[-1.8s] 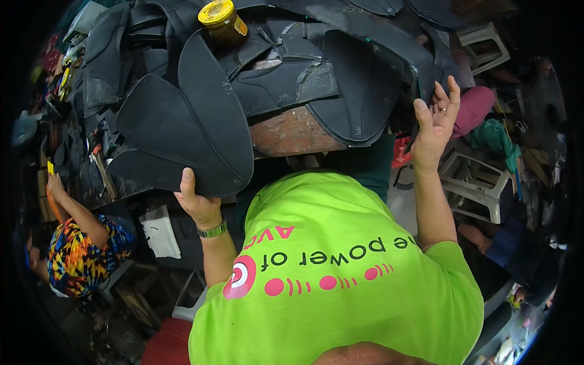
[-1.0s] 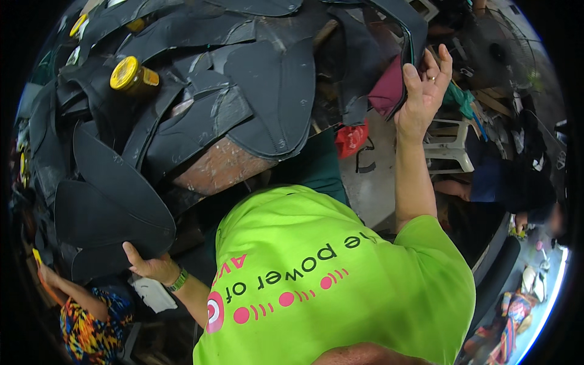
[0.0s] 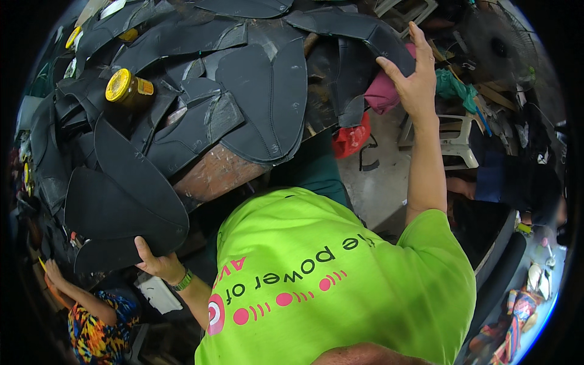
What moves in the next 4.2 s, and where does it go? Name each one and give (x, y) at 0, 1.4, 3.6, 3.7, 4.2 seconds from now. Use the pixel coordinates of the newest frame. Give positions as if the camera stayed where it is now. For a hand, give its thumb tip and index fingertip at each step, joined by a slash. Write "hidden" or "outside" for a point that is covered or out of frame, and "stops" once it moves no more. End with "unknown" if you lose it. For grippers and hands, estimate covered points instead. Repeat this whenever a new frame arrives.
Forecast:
black three-lobed shoe upper piece: (123, 203) (118, 231) (135, 211) (140, 201) (156, 189)
long black shoe heel panel: (365, 29) (354, 25) stops
long black shoe heel panel: (153, 114) (153, 114) (199, 127) (244, 88) (256, 100)
left hand: (149, 238)/(131, 233) (137, 261)/(127, 247) (149, 240)/(141, 225) (152, 232)/(143, 217) (152, 223)/(153, 202)
right hand: (385, 57)/(412, 25) (205, 149)/(161, 128) (194, 70)/(182, 52) (214, 66)/(199, 45) (249, 54)/(204, 64)

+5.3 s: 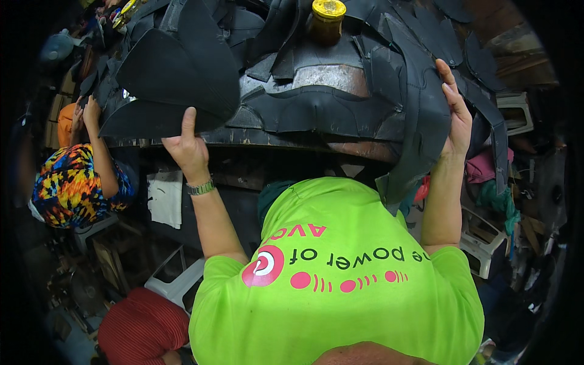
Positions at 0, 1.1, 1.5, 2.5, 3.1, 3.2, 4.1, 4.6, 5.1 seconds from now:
black three-lobed shoe upper piece: (178, 78) (188, 71) (202, 59) stops
long black shoe heel panel: (422, 109) (417, 109) (421, 109) (380, 78) (284, 65) (234, 63) (206, 71) (242, 87) (261, 91)
left hand: (193, 111)/(173, 101) (186, 94)/(148, 100) (184, 106)/(151, 111) (249, 135)/(244, 104) (265, 141)/(261, 118) (243, 140)/(237, 120) (197, 116)/(196, 96) (226, 143)/(223, 120) (239, 151)/(241, 132)
right hand: (447, 89)/(439, 62) (442, 88)/(433, 61) (448, 88)/(440, 63) (411, 82)/(413, 52) (358, 92)/(359, 48) (339, 114)/(348, 55) (349, 136)/(350, 78) (416, 113)/(429, 83) (420, 142)/(422, 121)

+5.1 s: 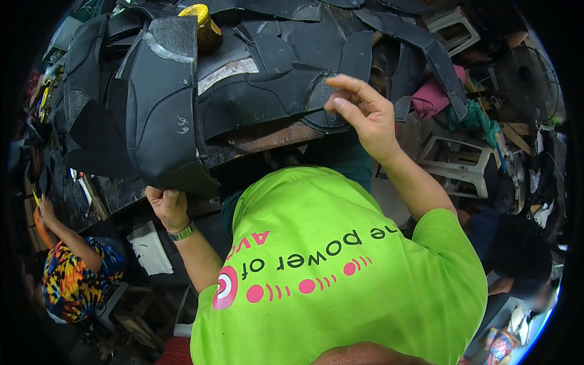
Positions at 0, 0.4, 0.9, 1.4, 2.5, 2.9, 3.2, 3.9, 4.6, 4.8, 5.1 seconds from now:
long black shoe heel panel: (166, 128) (275, 175) (278, 183) (259, 173) (261, 152) (237, 154) (224, 145) (220, 121) (222, 117) (210, 136) (204, 143)
left hand: (170, 192)/(165, 175) (227, 213)/(229, 197) (228, 187)/(230, 160) (150, 190)/(180, 140) (174, 169)/(171, 134) (169, 166)/(144, 140) (164, 165)/(138, 149) (174, 156)/(150, 142) (207, 173)/(206, 153) (201, 183)/(206, 148) (184, 183)/(201, 147)
right hand: (337, 103)/(330, 79) (364, 140)/(369, 107) (320, 182)/(304, 149) (314, 167)/(301, 129) (302, 147)/(294, 121) (283, 159)/(277, 124) (267, 145)/(262, 110) (255, 138)/(242, 86) (241, 138)/(217, 87) (235, 153)/(208, 101) (237, 159)/(210, 114)

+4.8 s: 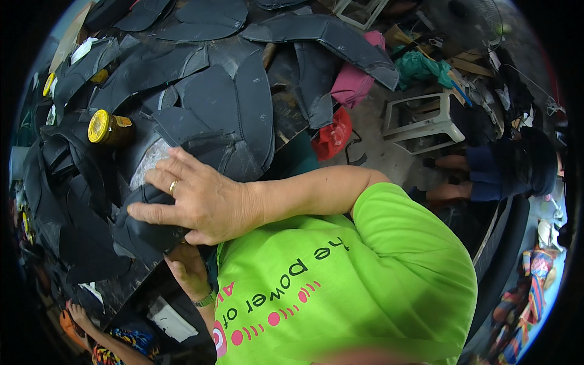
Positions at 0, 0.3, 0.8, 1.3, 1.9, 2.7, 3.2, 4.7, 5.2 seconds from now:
long black shoe heel panel: (160, 228) (159, 233) (170, 233) (194, 239) (195, 237) (190, 227) (184, 226) (194, 227) (187, 232)
long black shoe heel panel: hidden hidden (142, 220) (173, 226) (173, 230) (171, 212) (163, 215) (185, 214) (178, 220)
black three-lobed shoe upper piece: (226, 102) (226, 102) (226, 102) (222, 120) (258, 59) (314, 58) (295, 71) (295, 71) (317, 54)
left hand: (174, 265)/(166, 231) (162, 269)/(161, 233) (159, 264)/(162, 231) (155, 288)/(153, 249) (161, 289)/(154, 231) (174, 265)/(146, 214) (175, 261)/(149, 214) (159, 264)/(173, 268) (161, 279)/(167, 271)
right hand: (184, 236)/(135, 215) (190, 237)/(145, 219) (195, 231)/(147, 200) (212, 98)/(195, 64) outside (317, 11)/outside (221, 207)/(171, 163) (289, 59)/(292, 15) (358, 31)/(369, 7)

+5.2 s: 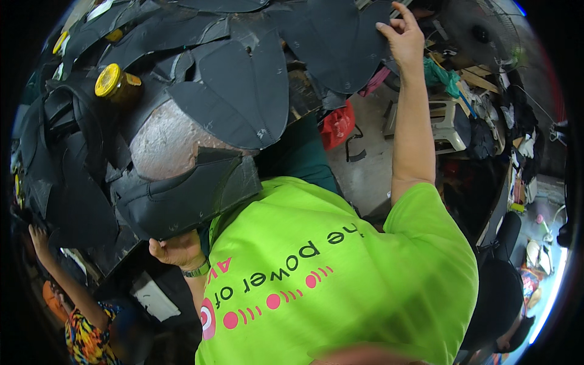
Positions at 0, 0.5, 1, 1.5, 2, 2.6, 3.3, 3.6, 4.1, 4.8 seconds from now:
long black shoe heel panel: (182, 201) (185, 204) (191, 209) (189, 207) (187, 207) (186, 202) (194, 187) (194, 183) (173, 196) (168, 196)
black three-lobed shoe upper piece: (336, 41) (359, 25) (338, 4) outside outside stops
left hand: (150, 249)/(157, 241) (152, 244)/(159, 240) (155, 247)/(159, 237) (154, 251)/(160, 230) (151, 244)/(156, 223) (148, 241)/(153, 220) (149, 231)/(156, 213) (153, 231)/(161, 208) (159, 243)/(166, 196) (145, 233)/(153, 199)
right hand: (379, 26)/(393, 5) (415, 1)/outside (280, 51)/(289, 18) (377, 31)/(390, 8) (385, 54)/(393, 29) (359, 56)/(386, 11) (311, 80)/(316, 23) (254, 150)/(229, 91) (223, 212)/(174, 168) (216, 169)/(186, 118)

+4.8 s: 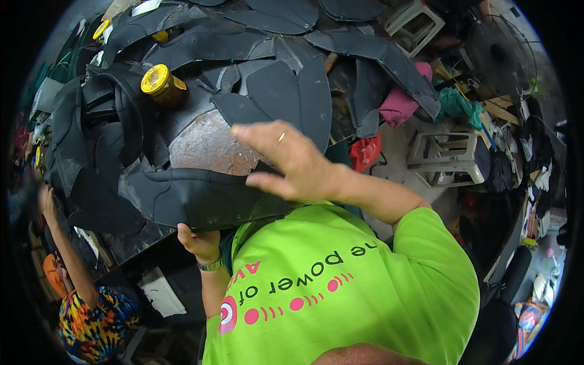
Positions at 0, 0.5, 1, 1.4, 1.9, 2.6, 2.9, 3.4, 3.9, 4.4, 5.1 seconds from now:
black three-lobed shoe upper piece: (100, 196) (100, 196) (100, 196) (107, 206) (88, 191) (411, 37) (369, 58) (348, 102) (337, 90) (393, 67) (391, 62)
long black shoe heel panel: (201, 199) (197, 227) (178, 246) (175, 258) (165, 243) (186, 191) (193, 188) (195, 187) (198, 187) (200, 187) (166, 179)
left hand: (173, 230)/(186, 200) (217, 258)/(200, 211) (183, 282)/(182, 247) (177, 284)/(177, 251) (157, 277)/(161, 244) (144, 220)/(152, 194) (156, 212)/(163, 189) (174, 210)/(164, 196) (178, 208)/(167, 196) (178, 207)/(167, 195) (152, 204)/(155, 190)
right hand: (256, 181)/(237, 131) (279, 99)/(275, 57) (141, 156)/(107, 126) (100, 192)/(73, 186) (92, 168)/(62, 158) (453, 40)/(463, 26) (420, 45)/(427, 28) (377, 53)/(376, 33) (356, 40)/(352, 21) (409, 24)/(410, 14) (402, 39)/(420, 18)

